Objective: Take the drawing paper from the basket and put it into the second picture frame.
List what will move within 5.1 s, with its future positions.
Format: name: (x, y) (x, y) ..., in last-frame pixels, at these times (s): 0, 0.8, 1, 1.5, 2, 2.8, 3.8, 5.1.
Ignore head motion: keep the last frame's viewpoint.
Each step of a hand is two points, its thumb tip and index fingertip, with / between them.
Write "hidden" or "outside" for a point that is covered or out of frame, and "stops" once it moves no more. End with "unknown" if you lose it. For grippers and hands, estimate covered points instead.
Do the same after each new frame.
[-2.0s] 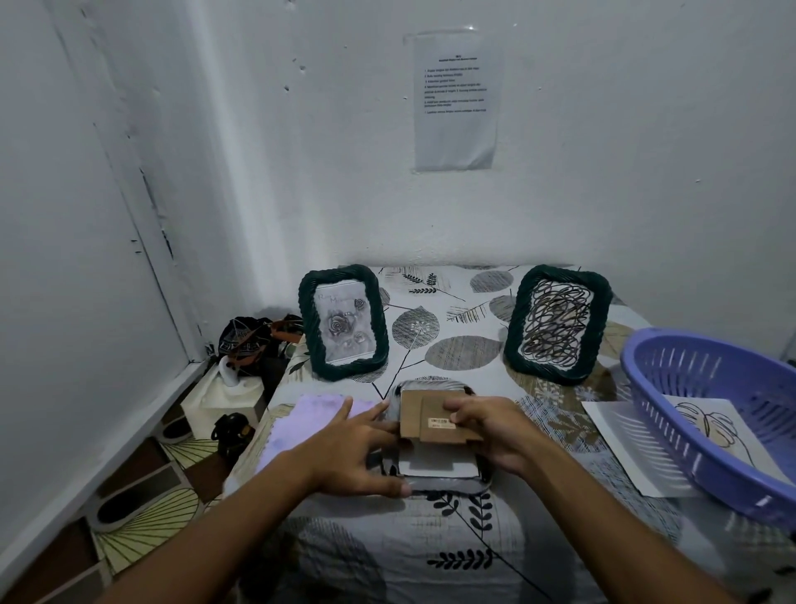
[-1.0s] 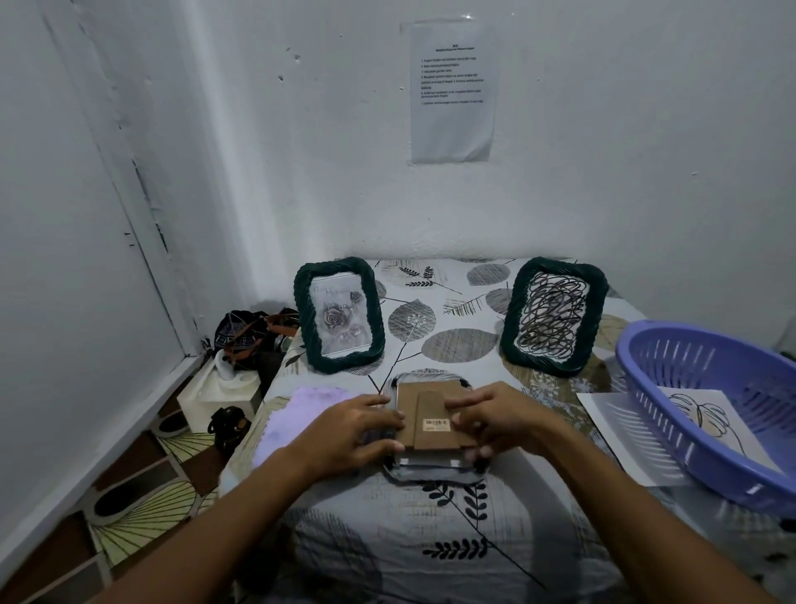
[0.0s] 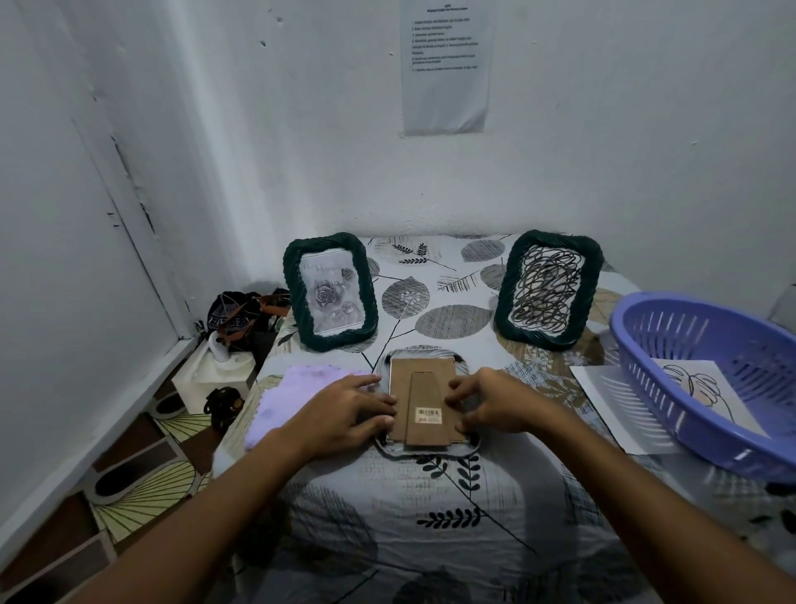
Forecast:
left hand: (397, 419)/(396, 409) (386, 360)/(394, 355) (388, 358)/(396, 354) (391, 361)/(395, 356) (392, 359)/(395, 356) (391, 391)/(389, 382) (411, 447)/(388, 433) (412, 447)/(388, 425)
right hand: (458, 424)/(443, 392) (465, 359)/(451, 352) (463, 359)/(450, 353) (456, 362)/(449, 355) (454, 357)/(449, 355) (461, 387)/(457, 378) (452, 447)/(474, 428) (455, 449)/(470, 419)

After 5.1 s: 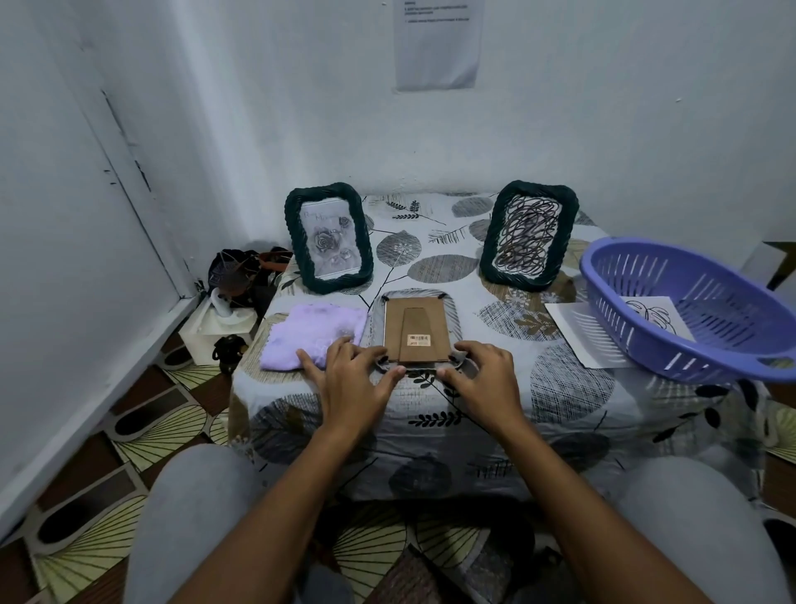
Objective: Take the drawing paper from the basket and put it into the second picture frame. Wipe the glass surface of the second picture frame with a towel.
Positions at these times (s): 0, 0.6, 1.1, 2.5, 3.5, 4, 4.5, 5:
grey picture frame: (417, 331) (417, 331) (417, 331) (434, 281) (430, 320) (430, 325) stops
left hand: (404, 363)/(384, 348) (404, 362)/(386, 350) (382, 301)/(372, 290) (395, 256)/(422, 261) (388, 281)/(399, 306) (399, 286)/(395, 312) (403, 289)/(395, 315) (392, 292)/(387, 311)
right hand: (440, 365)/(454, 343) (440, 366)/(449, 346) (468, 323)/(466, 310) (459, 250)/(462, 247) (469, 310)/(459, 316) (468, 311)/(466, 316) (465, 309)/(468, 329) (454, 309)/(454, 307)

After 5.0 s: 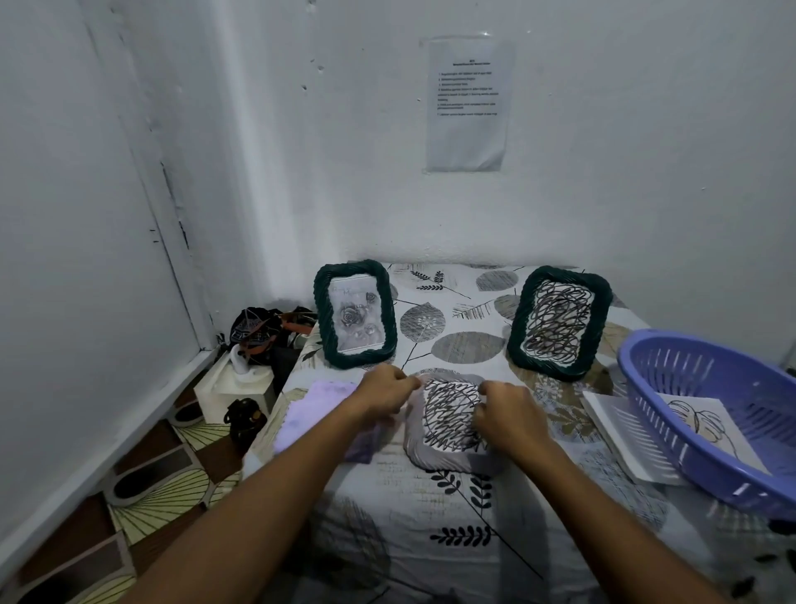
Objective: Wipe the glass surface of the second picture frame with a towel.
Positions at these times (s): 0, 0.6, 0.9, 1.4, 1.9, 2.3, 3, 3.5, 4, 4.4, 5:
lilac towel: (318, 417) (333, 422) (330, 422) (323, 422) (334, 405) (449, 387) (488, 371) (473, 383) (467, 390) (478, 386) (474, 387)
left hand: (418, 378)/(411, 396) (302, 390)/(307, 400) (296, 389)/(306, 401) (288, 386)/(299, 405) (286, 382)/(306, 400) (352, 363)/(368, 374) (451, 457)/(421, 388) (440, 467)/(417, 387) stops
right hand: (484, 401)/(482, 397) (367, 400)/(383, 400) (346, 398)/(373, 407) (329, 398)/(341, 404) (327, 380)/(326, 392) (481, 351)/(455, 358) (455, 350)/(457, 351) (435, 371)/(440, 365) (437, 401)/(436, 382) (439, 389)/(443, 372) (439, 394)/(444, 373)

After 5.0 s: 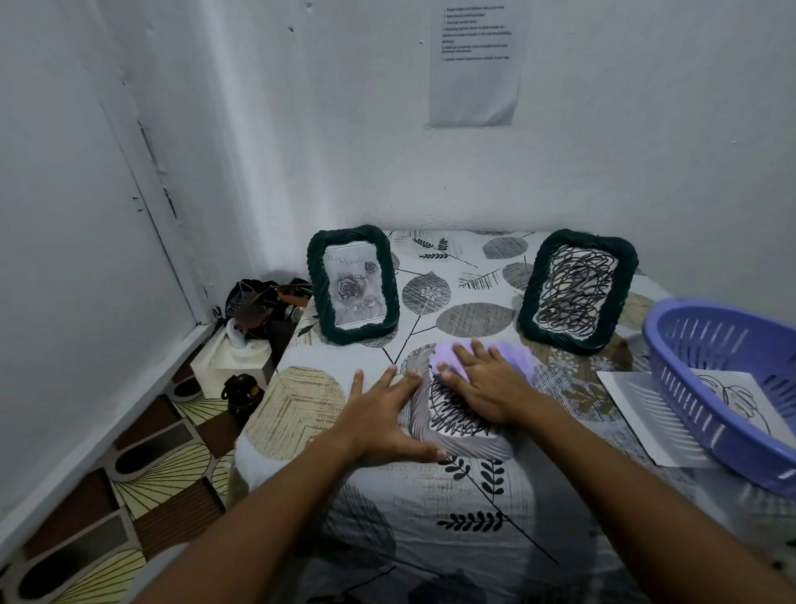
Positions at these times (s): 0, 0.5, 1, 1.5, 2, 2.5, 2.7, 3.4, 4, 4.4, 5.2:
lilac towel: (483, 362) (473, 365) (477, 366) (484, 366) (484, 367) (484, 366) (472, 376) (480, 393) (495, 396) (485, 397) (506, 388)
right hand: (445, 371)/(450, 348) (436, 382)/(441, 355) (441, 383)/(447, 353) (449, 378)/(458, 347) (450, 380)/(458, 350) (455, 380)/(466, 362) (440, 396)/(442, 372) (461, 419)/(454, 394) (481, 417)/(472, 375) (461, 422)/(452, 380) (493, 400)/(496, 380)

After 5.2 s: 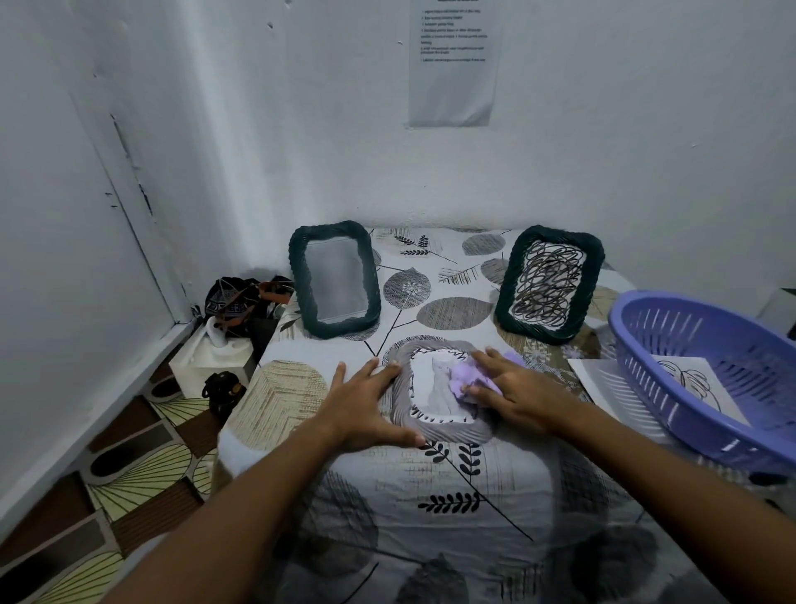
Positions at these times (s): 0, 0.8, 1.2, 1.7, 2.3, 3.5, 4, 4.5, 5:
lilac towel: (483, 376) (486, 356) (482, 362) (463, 357) (459, 350) (468, 368) (469, 375) (474, 377) (474, 369)
right hand: (470, 387)/(474, 369) (449, 355)/(449, 352) (454, 373)/(457, 366) (429, 370)/(434, 362) (413, 357)/(416, 345) (421, 372)/(453, 341) (430, 376)/(424, 350) (423, 367)/(421, 348) (416, 366)/(423, 344)

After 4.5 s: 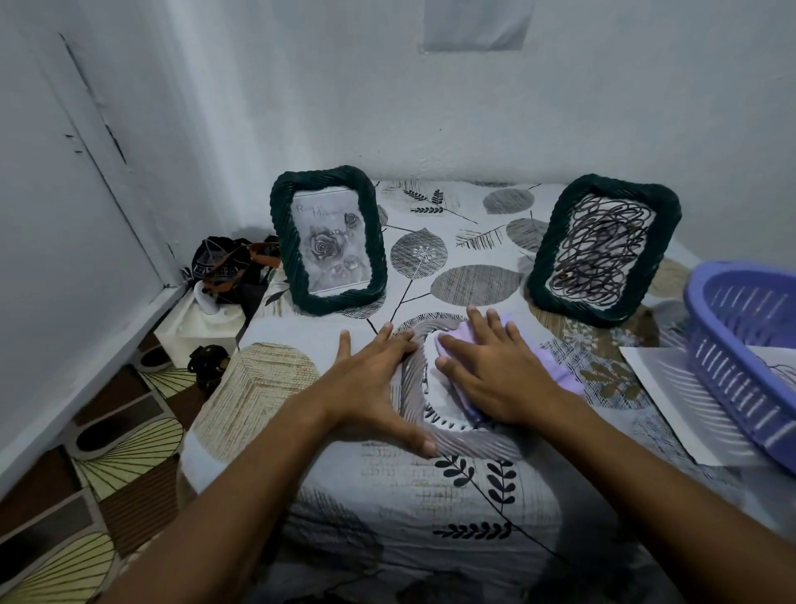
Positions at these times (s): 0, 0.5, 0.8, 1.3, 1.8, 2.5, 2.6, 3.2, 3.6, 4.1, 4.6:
lilac towel: (504, 370) (505, 360) (500, 358) (500, 360) (499, 360) (494, 358) (494, 359) (501, 359) (490, 360) (500, 359) (493, 361)
right hand: (440, 357)/(437, 330) (432, 355)/(439, 324) (424, 351)/(430, 325) (427, 339)/(435, 320) (424, 343)/(431, 321) (423, 347)/(433, 321) (422, 348)/(430, 320) (422, 341)/(432, 320) (429, 340)/(437, 325) (423, 345)/(434, 322) (422, 348)/(429, 323)

